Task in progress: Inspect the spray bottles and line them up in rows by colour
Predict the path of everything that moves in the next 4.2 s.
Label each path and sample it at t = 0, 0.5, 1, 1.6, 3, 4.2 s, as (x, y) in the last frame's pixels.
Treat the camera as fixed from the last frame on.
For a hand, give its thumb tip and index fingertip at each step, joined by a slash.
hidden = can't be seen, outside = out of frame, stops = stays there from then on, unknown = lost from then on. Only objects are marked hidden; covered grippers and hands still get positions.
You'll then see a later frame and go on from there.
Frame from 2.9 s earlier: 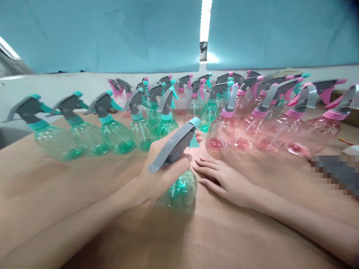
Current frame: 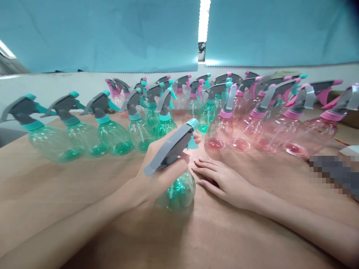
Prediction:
left hand: (185, 157)/(193, 149) (189, 158)/(199, 140) (188, 158)/(199, 139) (189, 158)/(196, 146) (186, 159)/(194, 149) (188, 155)/(195, 144)

